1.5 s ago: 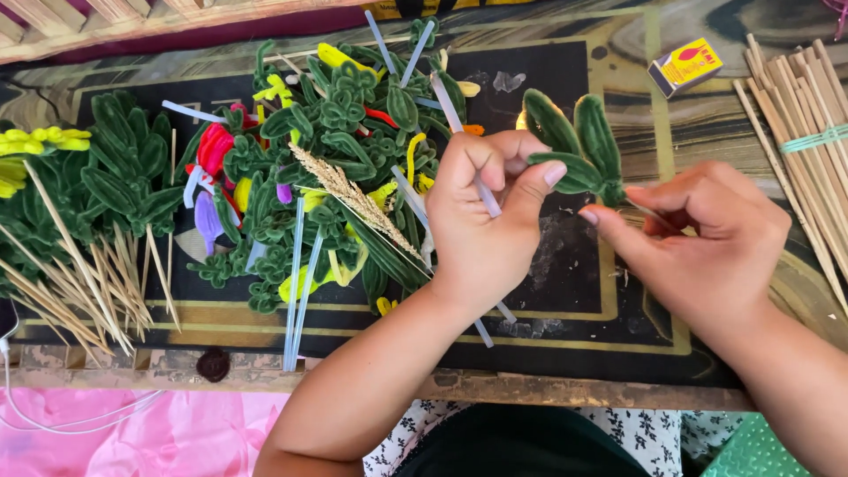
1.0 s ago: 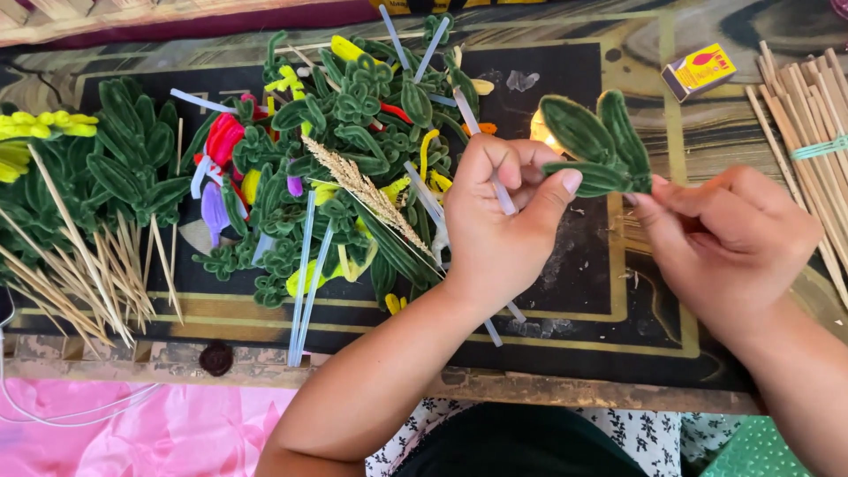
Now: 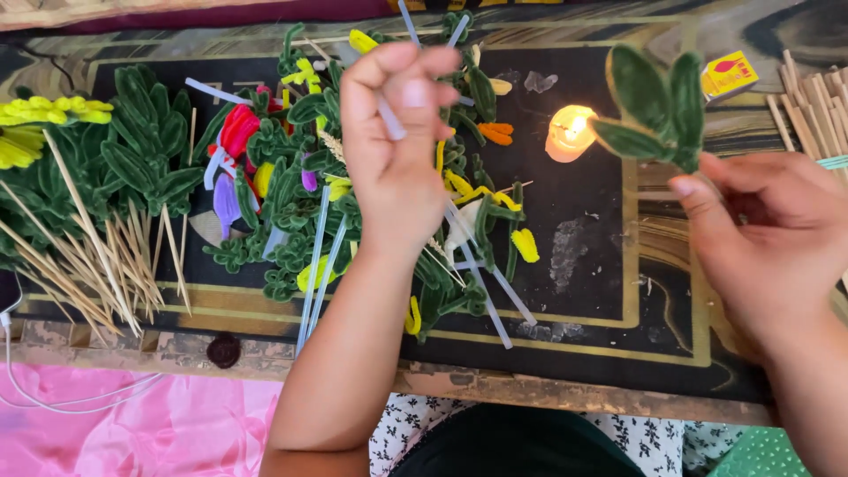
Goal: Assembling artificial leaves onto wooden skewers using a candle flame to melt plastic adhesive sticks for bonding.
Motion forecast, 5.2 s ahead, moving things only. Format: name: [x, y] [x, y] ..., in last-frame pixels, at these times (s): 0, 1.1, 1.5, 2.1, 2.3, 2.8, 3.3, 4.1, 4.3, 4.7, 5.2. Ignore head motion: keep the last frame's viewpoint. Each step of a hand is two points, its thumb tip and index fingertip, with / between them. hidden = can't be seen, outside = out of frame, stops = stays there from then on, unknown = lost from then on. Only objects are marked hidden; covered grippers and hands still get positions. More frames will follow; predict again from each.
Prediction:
wooden skewer with green leaves: [689, 167] [691, 151] [682, 153] [674, 154] [675, 153] [679, 151] [652, 152] [630, 159] [628, 157] [631, 154] [755, 104]
translucent glue stick: [390, 117] [517, 123] [526, 122] [521, 122] [522, 121] [523, 128] [604, 197] [609, 185] [606, 196] [604, 204] outside
left hand: [416, 86]/[413, 60] [542, 124]/[546, 121] [543, 126]/[550, 120] [544, 126]/[549, 122] [545, 126]/[552, 121] [554, 139]/[548, 124] [618, 195]/[618, 199] [608, 190]/[608, 202] [607, 199]/[610, 213] [609, 205]/[593, 207] [457, 31]/outside
right hand: [681, 177]/[707, 164] [697, 190]/[700, 155] [691, 189]/[691, 158] [682, 192]/[683, 157] [683, 193]/[683, 159] [686, 192]/[686, 148] [669, 200]/[669, 188] [653, 212]/[649, 190] [651, 212]/[660, 194] [659, 208]/[677, 202] [752, 182]/[776, 166]

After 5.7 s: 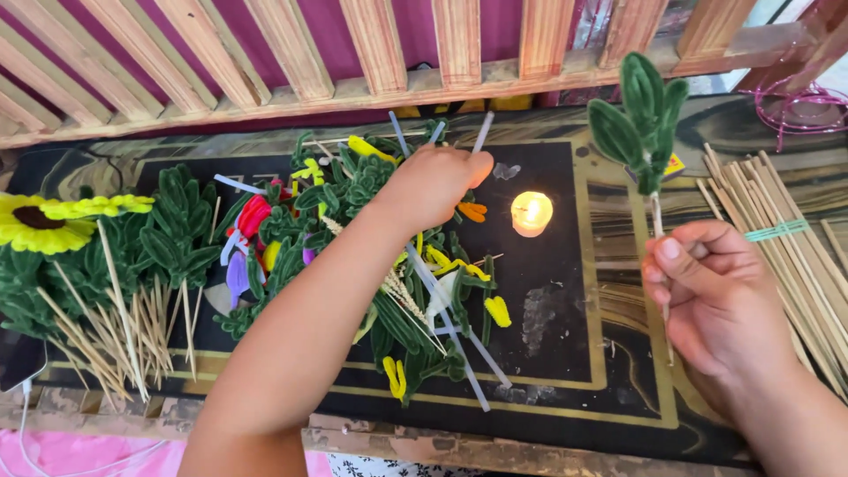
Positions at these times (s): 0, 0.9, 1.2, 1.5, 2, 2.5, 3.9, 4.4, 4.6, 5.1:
wooden skewer with green leaves: [655, 196] [623, 202] [606, 231] [614, 245] [618, 248] [607, 256] [636, 241] [631, 236] stops
translucent glue stick: [478, 146] [458, 146] [569, 141] [626, 150] [597, 138] [602, 139] [480, 205] stops
green pipe-cleaner leaf: [461, 181] [491, 189] [595, 209] [622, 216] [614, 217] [611, 231] [645, 191] [638, 187] stops
left hand: [436, 189]/[465, 184] [496, 192]/[471, 187] [603, 223]/[577, 188] [611, 235]/[623, 201] [615, 214]/[598, 185] [605, 203]/[609, 187] [501, 209]/[506, 203] stops
right hand: [665, 250]/[681, 240] [640, 251]/[645, 236] [620, 263]/[616, 244] [619, 266]/[619, 250] [621, 266]/[628, 254] [610, 268]/[635, 269] [649, 270]/[644, 247] [645, 263]/[639, 242] stops

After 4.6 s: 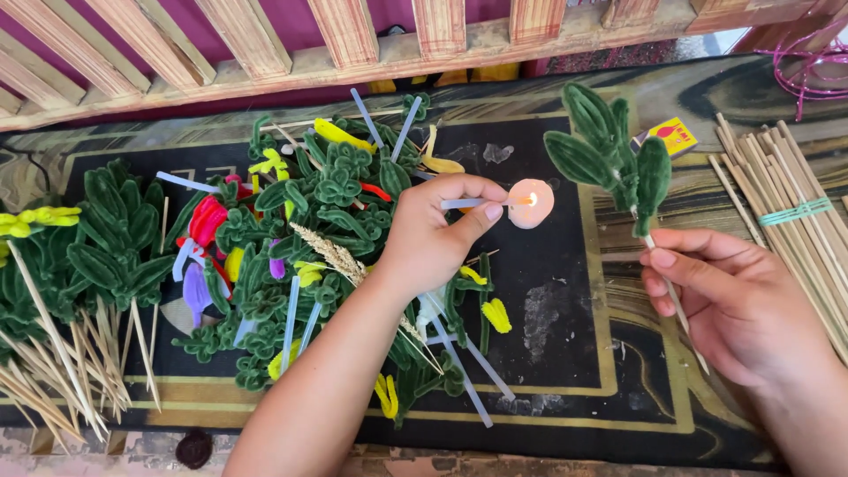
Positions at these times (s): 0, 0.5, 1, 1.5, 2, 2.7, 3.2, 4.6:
wooden skewer with green leaves: [645, 235] [641, 233] [637, 234] [640, 233] [632, 232] [622, 232] [620, 236] [707, 203]
translucent glue stick: [474, 203] [474, 201] [466, 181] [485, 202] [489, 198] [565, 254] [570, 254] [429, 144]
green pipe-cleaner leaf: [653, 176] [649, 176] [643, 179] [647, 177] [640, 180] [629, 180] [616, 195] [716, 148]
left hand: [498, 206]/[504, 198] [498, 206]/[504, 198] [471, 184]/[472, 173] [512, 205]/[515, 197] [511, 200]/[515, 190] [580, 262]/[599, 245] [586, 266]/[602, 251] [444, 211]/[485, 174]
right hand: [660, 263]/[654, 241] [655, 262]/[650, 238] [651, 262]/[647, 240] [653, 260]/[647, 239] [646, 259]/[639, 235] [635, 259]/[630, 240] [635, 266]/[628, 242] [709, 239]/[725, 215]

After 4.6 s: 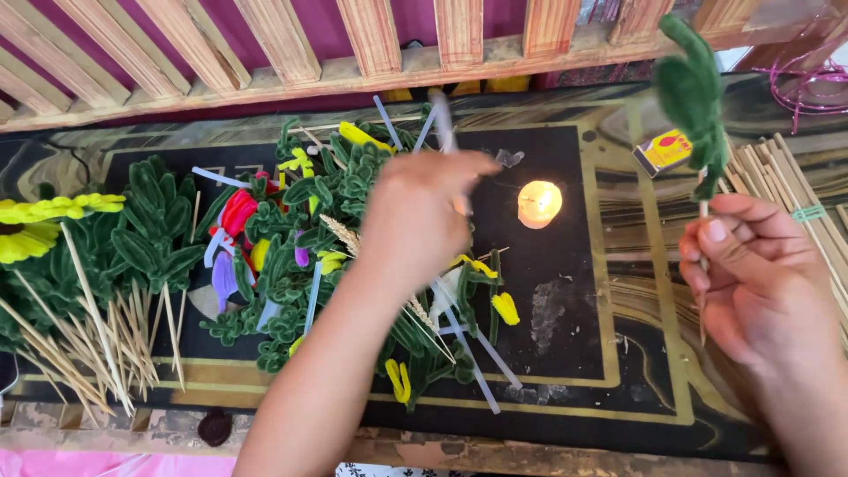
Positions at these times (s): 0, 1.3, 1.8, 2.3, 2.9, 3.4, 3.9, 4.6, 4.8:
wooden skewer with green leaves: [704, 199] [616, 246] [606, 256] [609, 262] [638, 250] [651, 239] [637, 241] [741, 346] [711, 351]
translucent glue stick: [448, 139] [586, 166] [575, 162] [567, 168] [580, 195] [562, 190] [476, 129] [460, 163] [476, 176]
green pipe-cleaner leaf: [712, 148] [615, 190] [599, 198] [602, 203] [628, 198] [645, 185] [639, 184] [711, 303] [691, 307]
green pipe-cleaner leaf: hidden [597, 251] [598, 252] [600, 245] [602, 237] [610, 239] [578, 227] [680, 344] [659, 348]
left hand: [459, 202]/[498, 167] [537, 245]/[571, 242] [558, 225]/[578, 235] [567, 233]/[586, 245] [583, 242]/[579, 269] [574, 245]/[578, 255] [523, 193]/[516, 222] [530, 211]/[491, 255] [545, 225]/[505, 263]
right hand: [705, 233]/[719, 210] [623, 263]/[627, 243] [616, 264]/[612, 253] [594, 268]/[620, 261] [636, 251]/[666, 281] [649, 243]/[672, 260] [623, 253]/[650, 245] [744, 362]/[748, 323] [712, 369]/[718, 341]

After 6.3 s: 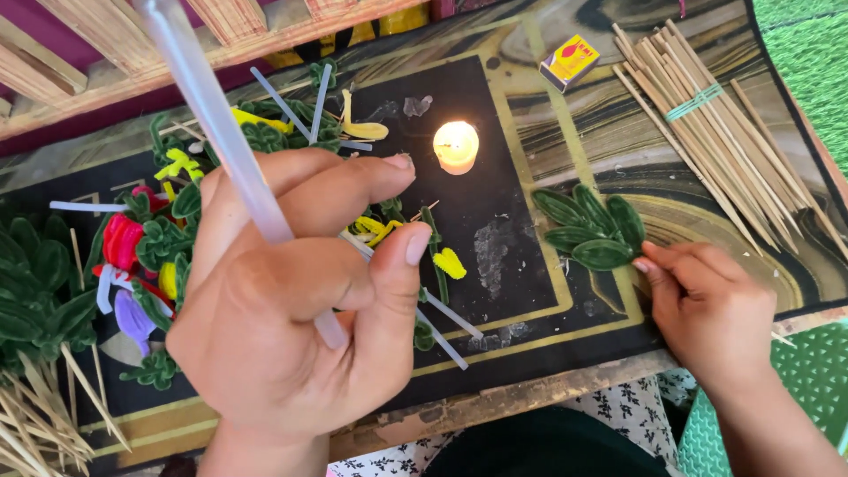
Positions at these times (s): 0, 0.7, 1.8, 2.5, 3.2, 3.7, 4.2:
wooden skewer with green leaves: [641, 254] [632, 249] [623, 308] [395, 405] [413, 380] [463, 333] [468, 327]
translucent glue stick: [245, 172] [274, 136] [260, 290] [161, 397] [230, 386] [340, 315] [353, 318]
green pipe-cleaner leaf: [624, 221] [617, 216] [664, 209] [424, 254] [428, 256] [453, 251] [450, 250]
green pipe-cleaner leaf: [602, 254] [600, 250] [564, 268] [348, 367] [385, 355] [433, 333] [439, 325]
left hand: [406, 228]/[354, 294] [404, 190]/[358, 243] [465, 386]/[356, 375] [313, 406]/[227, 441] [365, 387]/[294, 431] [416, 339]/[393, 306] [425, 338]/[392, 331]
right hand: [639, 260]/[648, 250] [634, 259]/[638, 259] [631, 313]/[629, 298] [439, 352]/[454, 330] [441, 336]/[465, 330] [468, 317]/[496, 326] [478, 305]/[493, 310]

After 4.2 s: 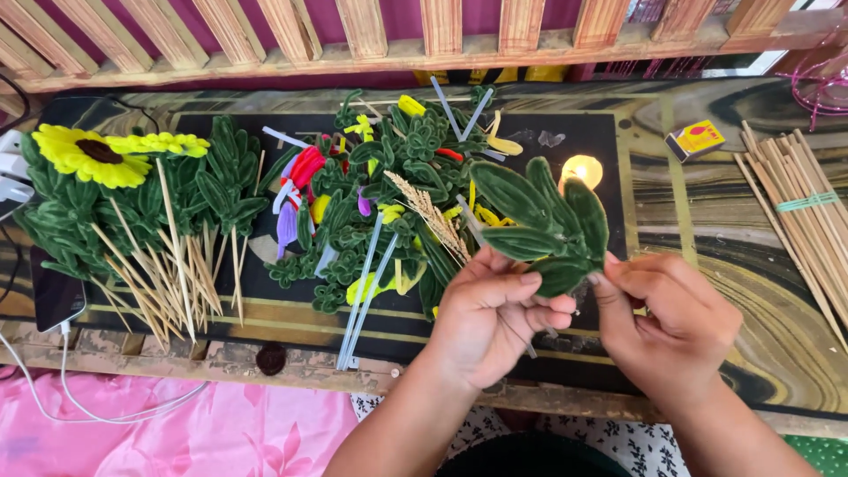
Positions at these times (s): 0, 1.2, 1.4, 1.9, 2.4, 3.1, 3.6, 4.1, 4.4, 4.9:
wooden skewer with green leaves: [595, 268] [539, 239] [426, 215] [31, 242] [67, 223] hidden hidden hidden hidden hidden
translucent glue stick: [488, 252] [497, 308] [404, 287] [55, 317] [68, 288] [530, 148] [535, 157] stops
green pipe-cleaner leaf: [587, 219] [584, 178] hidden hidden hidden hidden hidden hidden hidden hidden
green pipe-cleaner leaf: [556, 276] [507, 199] hidden hidden hidden hidden hidden hidden hidden hidden
left hand: [540, 283]/[514, 271] [532, 321]/[504, 335] [448, 303]/[432, 320] [101, 314]/[92, 312] [139, 259]/[130, 272] [553, 148]/[555, 147] [554, 160]/[560, 155] stops
right hand: [595, 267]/[606, 274] [532, 256]/[558, 245] [501, 302]/[509, 250] unknown

